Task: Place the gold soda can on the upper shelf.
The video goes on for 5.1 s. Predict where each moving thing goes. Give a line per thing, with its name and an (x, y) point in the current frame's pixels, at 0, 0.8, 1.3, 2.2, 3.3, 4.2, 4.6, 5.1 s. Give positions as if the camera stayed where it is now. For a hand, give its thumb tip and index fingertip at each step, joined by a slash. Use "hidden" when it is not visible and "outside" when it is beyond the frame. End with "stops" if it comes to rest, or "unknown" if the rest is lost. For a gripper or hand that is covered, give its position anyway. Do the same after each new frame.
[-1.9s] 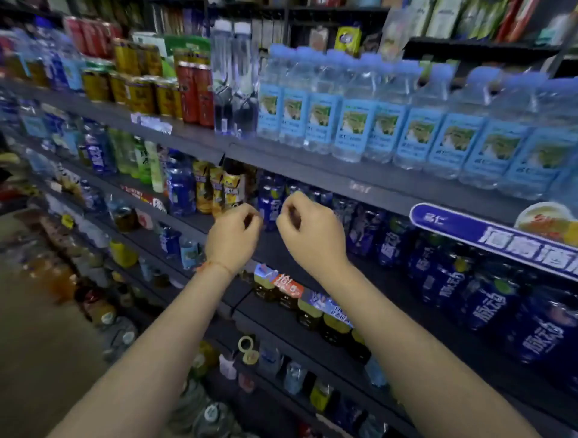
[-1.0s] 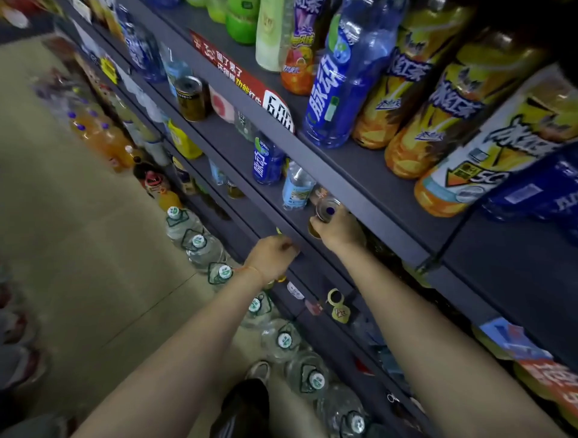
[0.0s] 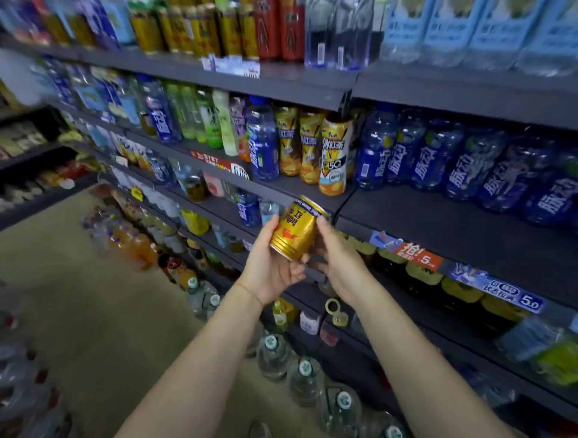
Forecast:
gold soda can: (297, 228) (142, 74) (171, 24) (158, 33) (169, 37) stops
gold soda can: hidden (139, 117) (139, 117) hidden (102, 85) (178, 35) stops
left hand: (282, 214)/(314, 233) (101, 94)/(107, 95) (143, 54)/(146, 55) (119, 58)/(125, 58) (92, 89)/(98, 79) (153, 64)/(163, 59) (150, 77)/(152, 75) (210, 141)/(215, 142)
right hand: (315, 218)/(301, 230) (94, 60)/(128, 54) (131, 22)/(161, 8) (129, 28)/(134, 22) (82, 73)/(98, 76) (162, 31)/outside (147, 63)/(136, 64) (230, 123)/(235, 112)

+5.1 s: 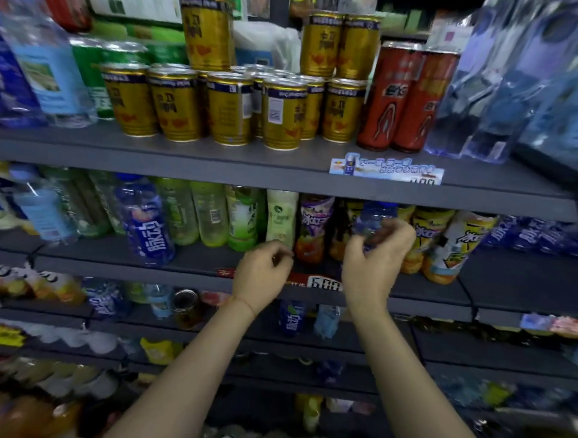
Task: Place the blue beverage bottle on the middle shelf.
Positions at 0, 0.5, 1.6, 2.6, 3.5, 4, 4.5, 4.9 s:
blue beverage bottle: (373, 226) (370, 237) (478, 298) (533, 235) hidden hidden hidden (575, 240)
blue beverage bottle: (291, 318) (291, 318) (291, 318) (291, 318) (291, 318) (293, 318) (408, 387) outside
left hand: (288, 256)/(293, 255) (332, 268)/(337, 261) (463, 356)/(461, 291) (532, 267)/(504, 227) (311, 351)/(322, 351) (276, 352)/(281, 349) (453, 398)/(413, 369) outside
right hand: (361, 235)/(376, 221) (346, 242)/(384, 223) (438, 330)/(464, 289) (521, 252)/(529, 233) (325, 339)/(318, 303) (283, 302)/(302, 279) (412, 362)/(413, 359) outside

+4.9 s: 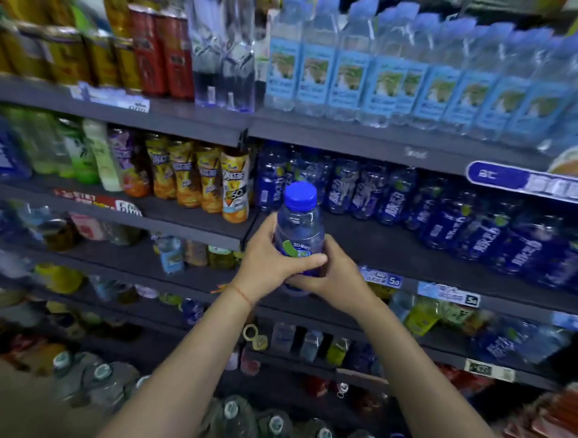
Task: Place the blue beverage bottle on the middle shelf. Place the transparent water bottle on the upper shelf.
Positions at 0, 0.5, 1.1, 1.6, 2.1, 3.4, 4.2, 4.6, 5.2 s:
blue beverage bottle: (300, 237) (339, 201) (332, 195) stops
clear water bottle with light blue label: (171, 254) (171, 254) (171, 254) (171, 254) (171, 254) (275, 229) (460, 71) (420, 78) (424, 77)
left hand: (320, 263)/(301, 224) (318, 215)/(306, 194) (310, 212)/(304, 191) (222, 273)/(217, 288) (130, 271)/(134, 277) (288, 220)/(288, 210) (365, 140)/(358, 123) (366, 142)/(358, 125) (361, 152)/(361, 135)
right hand: (288, 282)/(301, 240) (322, 220)/(340, 209) (334, 217)/(344, 202) (248, 274)/(237, 277) (160, 254)/(167, 246) (253, 265)/(271, 223) (429, 82)/(455, 89) (403, 102)/(438, 83) (425, 119)/(432, 109)

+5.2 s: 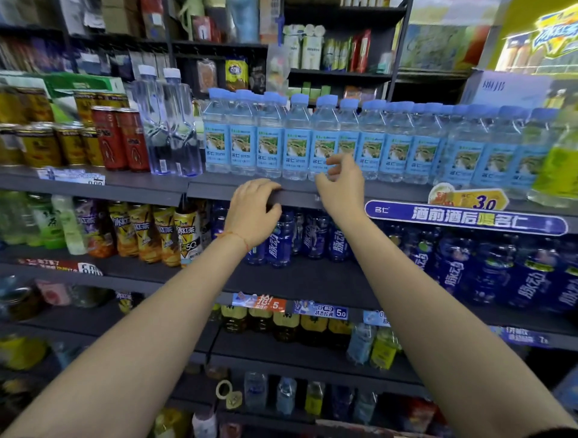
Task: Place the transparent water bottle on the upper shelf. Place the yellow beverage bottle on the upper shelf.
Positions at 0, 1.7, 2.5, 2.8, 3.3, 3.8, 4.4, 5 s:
clear water bottle with light blue label: (360, 343) (362, 349) (316, 284) (359, 165) (350, 143) stops
left hand: (278, 201)/(279, 187) (352, 361)/(353, 363) (343, 273)/(322, 258) (318, 155)/(327, 155) (348, 195)/(344, 192) (322, 221)/(325, 216) (370, 364)/(373, 366) (352, 374)/(356, 379)
right hand: (321, 172)/(326, 164) (356, 331)/(357, 332) (313, 314)/(311, 284) (338, 195)/(353, 171) (342, 155)/(366, 150) (381, 219)/(383, 230) (393, 348)/(407, 330) (386, 330)/(393, 338)

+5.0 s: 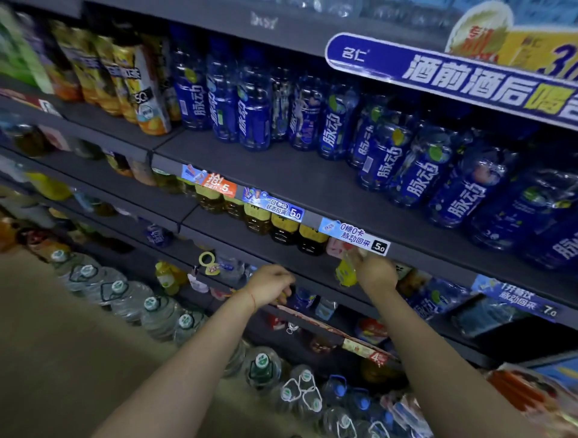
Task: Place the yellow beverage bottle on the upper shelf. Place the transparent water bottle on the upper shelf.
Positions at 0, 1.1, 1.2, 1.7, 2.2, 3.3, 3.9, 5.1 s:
yellow beverage bottle: (349, 269) outside outside outside outside outside stops
clear water bottle with light blue label: (483, 316) (483, 316) (483, 316) (483, 316) (483, 316) (483, 316) (482, 313) (421, 204)
left hand: (290, 278)/(293, 284) outside outside (413, 37)/(391, 27) outside outside (455, 338)/(458, 347) outside/(493, 163)
right hand: (354, 248)/(362, 258) (365, 6)/outside outside outside outside outside (504, 328)/(515, 321) (467, 254)/(460, 204)

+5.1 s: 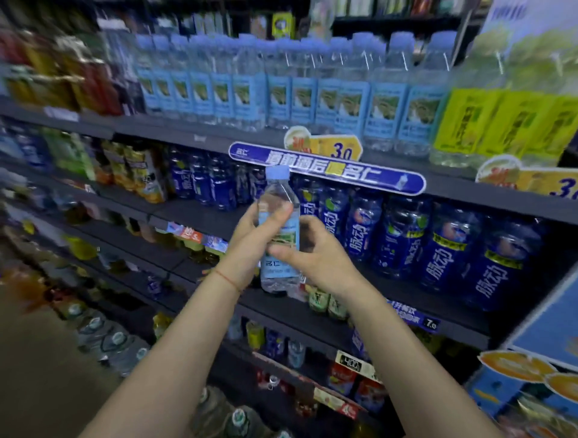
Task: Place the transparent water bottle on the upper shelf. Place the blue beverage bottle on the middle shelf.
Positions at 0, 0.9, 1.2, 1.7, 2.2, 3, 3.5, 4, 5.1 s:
clear water bottle with light blue label: (279, 231) (282, 93) (275, 93) (274, 93) (274, 93) (274, 93) (274, 93) (274, 93) hidden
blue beverage bottle: (361, 343) hidden hidden hidden (367, 332) (293, 344) (216, 211) (239, 190) (224, 187)
left hand: (298, 204)/(290, 202) (247, 134)/(249, 134) (247, 132)/(249, 134) (277, 248)/(275, 253) (328, 343)/(334, 349) (319, 349)/(300, 327) (235, 217)/(217, 193) (222, 226)/(229, 226) (223, 287)/(224, 294)
right hand: (268, 249)/(282, 226) (257, 88)/(290, 86) (265, 82)/(282, 69) (297, 258)/(301, 277) (367, 322)/(381, 321) (311, 298)/(314, 310) (208, 240)/(227, 219) (224, 202)/(246, 196) (241, 282)/(233, 288)

